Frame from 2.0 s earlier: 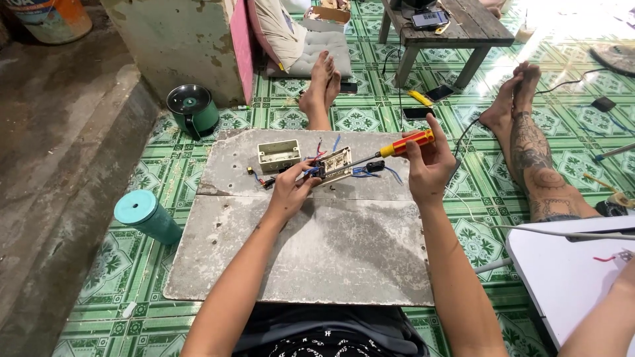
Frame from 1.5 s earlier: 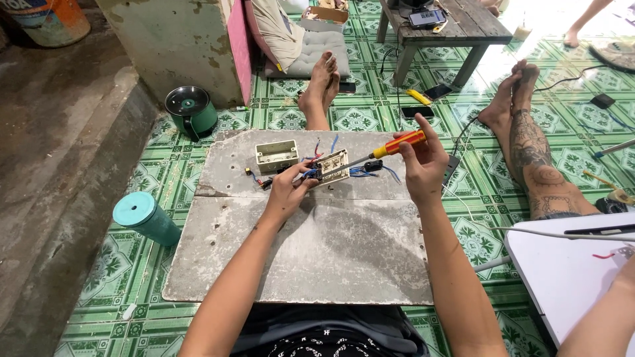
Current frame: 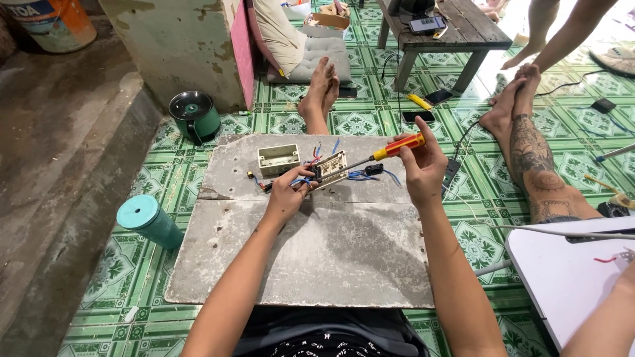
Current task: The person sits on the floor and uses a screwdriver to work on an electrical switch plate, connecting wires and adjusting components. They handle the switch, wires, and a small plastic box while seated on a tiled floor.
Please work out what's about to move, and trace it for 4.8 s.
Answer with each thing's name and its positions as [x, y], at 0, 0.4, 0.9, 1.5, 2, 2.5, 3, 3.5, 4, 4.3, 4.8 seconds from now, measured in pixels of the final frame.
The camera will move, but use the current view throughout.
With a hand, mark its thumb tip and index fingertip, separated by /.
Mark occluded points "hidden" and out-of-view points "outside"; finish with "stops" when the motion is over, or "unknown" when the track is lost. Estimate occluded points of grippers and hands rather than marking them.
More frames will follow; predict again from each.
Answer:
red and yellow screwdriver: [375, 157] [376, 156] [375, 157] [371, 167] [366, 170] [364, 170] [362, 171] [365, 178] [366, 192] [368, 200] [369, 202]
white electrical switch plate: [328, 171] [328, 170] [328, 170] [328, 189] [323, 188] [322, 190] stops
left hand: [310, 183]/[313, 175] [310, 184]/[313, 178] [312, 183]/[310, 180] [313, 198]/[313, 192] [311, 199]/[311, 193] stops
right hand: [402, 147]/[418, 116] [405, 145]/[419, 117] [403, 145]/[417, 117] [396, 150]/[400, 133] [388, 154]/[392, 143] [386, 154]/[393, 143] [384, 156]/[391, 146] [383, 175]/[394, 162] [383, 200]/[385, 185] [388, 210]/[384, 193] [387, 214]/[385, 198]

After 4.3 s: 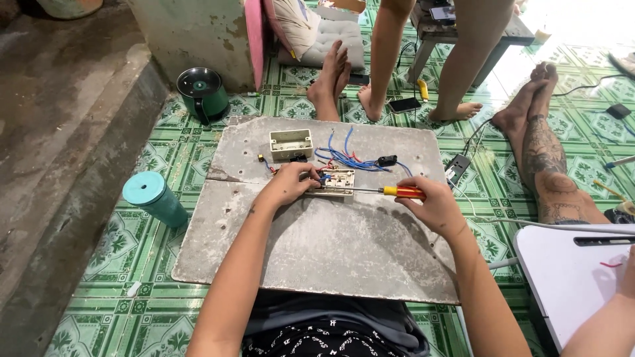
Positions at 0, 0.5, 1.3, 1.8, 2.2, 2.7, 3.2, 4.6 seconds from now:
right hand: [398, 202]/[396, 184] [396, 205]/[396, 189] [398, 205]/[396, 190] [398, 204]/[398, 189] [399, 203]/[397, 189] [399, 203]/[397, 189] [397, 202]/[400, 192] [399, 203]/[403, 204]

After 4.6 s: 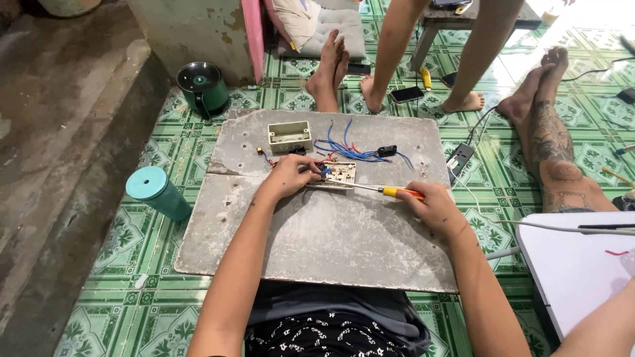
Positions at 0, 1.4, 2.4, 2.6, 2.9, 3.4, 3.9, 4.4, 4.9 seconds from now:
right hand: [399, 194]/[402, 195] [395, 201]/[396, 200] [395, 210]/[399, 192] [392, 201]/[391, 198] [392, 202]/[396, 197] [392, 206]/[393, 186] [391, 211]/[392, 189] [389, 207]/[392, 196] [388, 207]/[387, 207]

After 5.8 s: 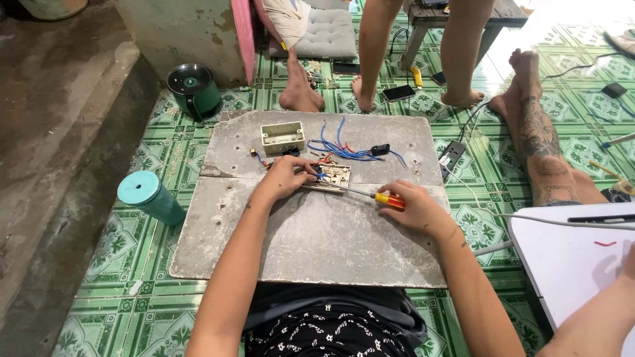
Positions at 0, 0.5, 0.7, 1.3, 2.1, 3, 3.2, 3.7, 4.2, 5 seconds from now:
red and yellow screwdriver: [371, 195] [370, 196] [370, 195] [370, 198] [368, 201] [369, 200] [368, 201] [403, 201] [425, 216] [397, 138]
white electrical switch plate: [327, 178] [327, 178] [327, 177] [328, 178] [328, 180] [326, 178] [327, 178] [321, 172] [309, 93] [309, 93]
low grey worn table: [316, 191] [316, 191] [316, 191] [316, 191] [316, 191] [316, 191] [316, 191] [316, 191] [317, 190] [309, 120]
left hand: [310, 179]/[315, 178] [311, 179]/[316, 177] [311, 178]/[315, 176] [311, 179]/[315, 175] [311, 179]/[315, 175] [310, 179]/[314, 175] [310, 179]/[315, 176] [309, 178]/[312, 163] [204, 230]/[204, 222] [211, 145]/[213, 144]
right hand: [381, 218]/[378, 198] [380, 211]/[378, 204] [380, 207]/[378, 196] [379, 210]/[374, 201] [378, 209]/[375, 209] [375, 213]/[370, 200] [374, 214]/[369, 203] [410, 231]/[405, 204] [433, 237]/[439, 221] [404, 151]/[407, 141]

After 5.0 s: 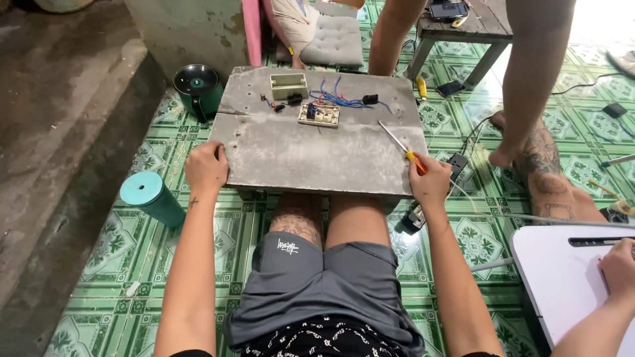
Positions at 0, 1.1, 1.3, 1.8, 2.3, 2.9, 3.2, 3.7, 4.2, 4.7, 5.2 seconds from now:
red and yellow screwdriver: [405, 150] [402, 139] [401, 134] [398, 122] [398, 117] [402, 143] [404, 140] [411, 121] [413, 128] [422, 139] [428, 146]
low grey worn table: [319, 127] [319, 111] [319, 109] [316, 101] [315, 101] [321, 112] [323, 106] [319, 98] [324, 107] [326, 117] [328, 122]
left hand: [219, 148]/[222, 147] [223, 131]/[223, 130] [224, 127]/[224, 127] [228, 122]/[225, 121] [230, 128]/[225, 122] [235, 125]/[230, 119] [237, 118]/[231, 113] [240, 119]/[232, 115] [238, 129]/[232, 125] [240, 144]/[234, 137] [243, 152]/[236, 141]
right hand: [411, 163]/[415, 153] [409, 148]/[411, 141] [407, 143]/[410, 136] [403, 132]/[411, 124] [402, 128]/[408, 120] [402, 154]/[411, 143] [406, 149]/[412, 141] [408, 131]/[415, 125] [414, 140]/[419, 136] [422, 149]/[428, 144] [428, 156]/[434, 150]

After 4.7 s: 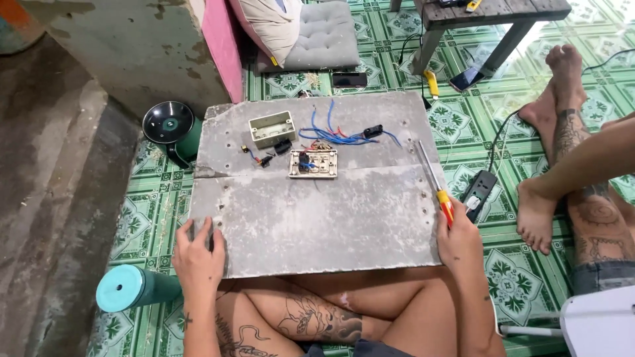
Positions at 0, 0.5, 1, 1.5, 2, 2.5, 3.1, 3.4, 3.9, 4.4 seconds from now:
red and yellow screwdriver: [439, 188] [448, 197] [423, 168] stops
white electrical switch plate: [314, 164] [314, 164] [314, 164] [314, 164] [318, 161] [317, 162] [325, 170] stops
black switch module with blue wire: [372, 131] [372, 131] [372, 131] [376, 136] [379, 121] [380, 130] [368, 135] [358, 141] [358, 147] [356, 148]
small wired indicator light: [256, 159] [256, 159] [256, 159] [256, 159] [256, 159] [256, 159] [256, 159] [256, 159] [262, 152] [297, 164]
left hand: [217, 232]/[211, 219] [222, 241]/[214, 224] [226, 238]/[219, 224] [274, 196]/[274, 183] [326, 151]/[330, 148] [316, 155]/[319, 158] [269, 137]/[276, 136] [251, 151]/[252, 146] [262, 147]/[263, 139] [303, 158]/[307, 153]
right hand: [441, 213]/[448, 199] [449, 221]/[455, 206] [421, 190]/[434, 176] [382, 141]/[376, 128] [384, 129]/[390, 106] [385, 125]/[382, 121] [376, 134]/[365, 127] [361, 148]/[352, 138] [350, 152]/[347, 139] [352, 157]/[347, 140]

